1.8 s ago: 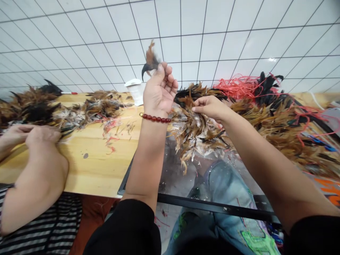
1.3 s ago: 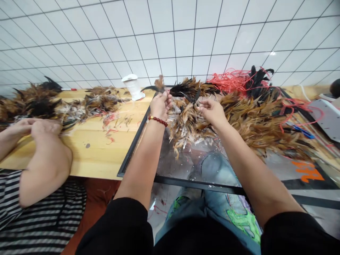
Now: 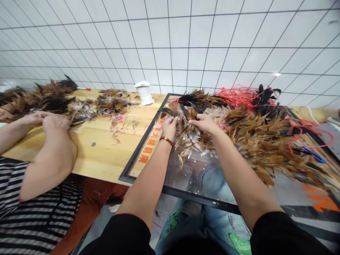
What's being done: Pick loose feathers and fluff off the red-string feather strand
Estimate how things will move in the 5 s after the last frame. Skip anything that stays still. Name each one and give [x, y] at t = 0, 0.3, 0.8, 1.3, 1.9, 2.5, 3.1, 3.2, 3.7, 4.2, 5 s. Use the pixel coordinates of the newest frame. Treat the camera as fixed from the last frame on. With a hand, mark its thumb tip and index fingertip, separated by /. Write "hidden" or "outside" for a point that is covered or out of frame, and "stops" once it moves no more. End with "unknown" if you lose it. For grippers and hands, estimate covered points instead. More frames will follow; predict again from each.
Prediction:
small bunch of brown and black feathers: [172, 111] [169, 110] [176, 112] [177, 112] [181, 112] [180, 113] [178, 110] [178, 110] [174, 107] [178, 108] [176, 110]
left hand: [178, 117]/[178, 120] [178, 114]/[178, 117] [186, 118]/[183, 120] [187, 119]/[184, 121] [189, 120]/[187, 123] [190, 121]/[185, 123] [187, 116]/[184, 122] [188, 116]/[185, 122] [183, 115]/[181, 118] [187, 116]/[185, 119] [186, 115]/[183, 121]
right hand: [188, 123]/[190, 125] [191, 125]/[190, 124] [191, 123]/[192, 124] [186, 115]/[191, 118] [194, 111]/[196, 113] [186, 118]/[192, 121] [187, 116]/[193, 119] [187, 116]/[191, 117] [195, 108]/[200, 112] [185, 116]/[188, 117] [190, 113]/[192, 117]

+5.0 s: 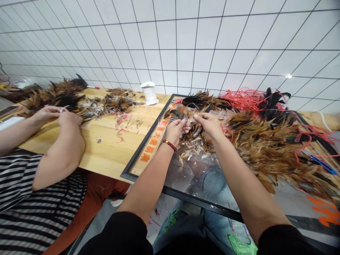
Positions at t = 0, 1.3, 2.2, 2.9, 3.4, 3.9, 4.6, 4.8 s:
small bunch of brown and black feathers: [180, 113] [179, 112] [180, 118] [175, 114] [174, 112] [181, 118] [169, 110] [171, 111]
left hand: [189, 118]/[186, 123] [189, 119]/[187, 122] [197, 126]/[195, 129] [184, 117]/[184, 119] [184, 116]/[183, 118] [199, 128]/[195, 132] [177, 115]/[176, 118] [178, 116]/[177, 119]
right hand: [193, 116]/[194, 119] [184, 124]/[190, 128] [186, 121]/[192, 123] [189, 123]/[190, 119] [191, 125]/[194, 126] [193, 125]/[195, 126] [194, 127]/[187, 126] [191, 129]/[186, 130]

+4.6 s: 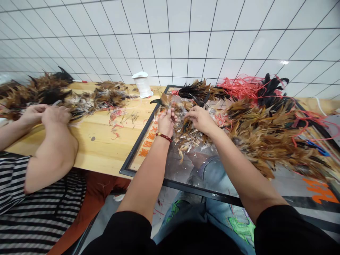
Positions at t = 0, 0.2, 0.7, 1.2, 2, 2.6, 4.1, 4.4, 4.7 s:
small bunch of brown and black feathers: [164, 102] [166, 103] [172, 101] [175, 104] [177, 109] [180, 107] [169, 103] stops
left hand: [173, 107]/[173, 110] [174, 107]/[174, 110] [178, 109]/[178, 111] [180, 111]/[181, 113] [188, 116]/[188, 119] [187, 112]/[186, 115] [177, 108]/[175, 112] [175, 108]/[174, 112] [177, 110]/[178, 112]
right hand: [191, 118]/[184, 118] [188, 120]/[183, 122] [192, 105]/[194, 106] [191, 103]/[194, 105] [189, 106]/[192, 107] [186, 118]/[187, 103] [195, 108]/[193, 107] [194, 118]/[189, 118] [194, 111]/[190, 111]

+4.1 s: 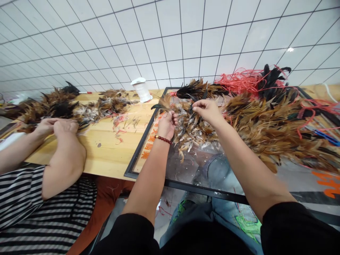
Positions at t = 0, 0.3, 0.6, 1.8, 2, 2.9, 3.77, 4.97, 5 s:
small bunch of brown and black feathers: [166, 105] [165, 106] [167, 105] [174, 107] [176, 108] [170, 108] [177, 108] [154, 107] [154, 108]
long black feather: hidden hidden hidden [192, 105] [188, 104] [174, 100] hidden [152, 98] [151, 98]
left hand: [175, 109]/[174, 113] [173, 109]/[172, 113] [175, 111]/[176, 113] [185, 114]/[183, 115] [188, 114]/[185, 118] [180, 109]/[180, 113] [188, 118]/[187, 123] [162, 105]/[164, 108] [161, 105]/[163, 108]
right hand: [193, 108]/[191, 107] [193, 118]/[188, 118] [192, 110]/[188, 111] [185, 110]/[189, 113] unknown

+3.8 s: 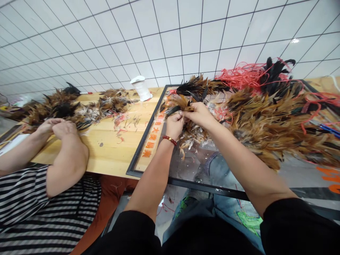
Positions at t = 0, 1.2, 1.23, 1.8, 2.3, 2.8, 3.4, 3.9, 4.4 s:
small bunch of brown and black feathers: [177, 106] [153, 106] [153, 106] [148, 108] [157, 105] [164, 105] [158, 103] [156, 104] [169, 105]
long black feather: hidden [151, 96] [150, 96] [144, 100] [159, 98] [169, 98] [160, 96] [158, 97] hidden
left hand: [189, 116]/[187, 120] [161, 103]/[164, 106] [161, 103]/[163, 106] [155, 105]/[158, 107] [168, 106]/[168, 108] [175, 108]/[175, 110] [168, 105]/[168, 108] [166, 105]/[166, 108] [180, 111]/[179, 114]
right hand: [181, 114]/[183, 115] [179, 124]/[177, 124] [181, 126]/[178, 126] [188, 114]/[186, 115] [185, 107]/[184, 108] [179, 103]/[177, 102] [183, 105]/[180, 105] [182, 107]/[182, 107] [178, 109]/[179, 109]

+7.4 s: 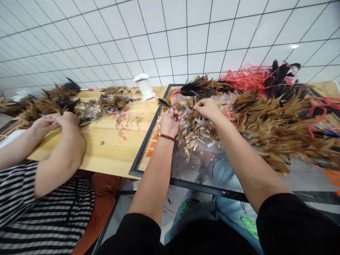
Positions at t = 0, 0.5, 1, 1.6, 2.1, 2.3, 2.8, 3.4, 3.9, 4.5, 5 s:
small bunch of brown and black feathers: [166, 104] [165, 104] [167, 104] [177, 106] [179, 99] [185, 102] [171, 100] [158, 106] [161, 95] [165, 95] [179, 102]
black feather: [194, 103] [193, 108] [198, 96] [187, 101] [188, 90] hidden hidden hidden hidden hidden hidden
left hand: [175, 107]/[175, 109] [173, 107]/[173, 109] [174, 109]/[175, 109] [185, 112]/[187, 114] [187, 109]/[185, 111] [191, 111]/[188, 115] [182, 107]/[181, 110] [165, 112]/[166, 112] [170, 100]/[169, 102] [173, 101]/[172, 102] [188, 111]/[185, 112]
right hand: [193, 108]/[194, 111] [196, 114]/[198, 115] [194, 101]/[203, 104] [184, 109]/[192, 109] [189, 105]/[193, 103] [185, 118]/[192, 115] [193, 99]/[194, 102] [193, 115]/[192, 116] [193, 115]/[191, 116] [192, 112]/[188, 114] [195, 106]/[193, 106]

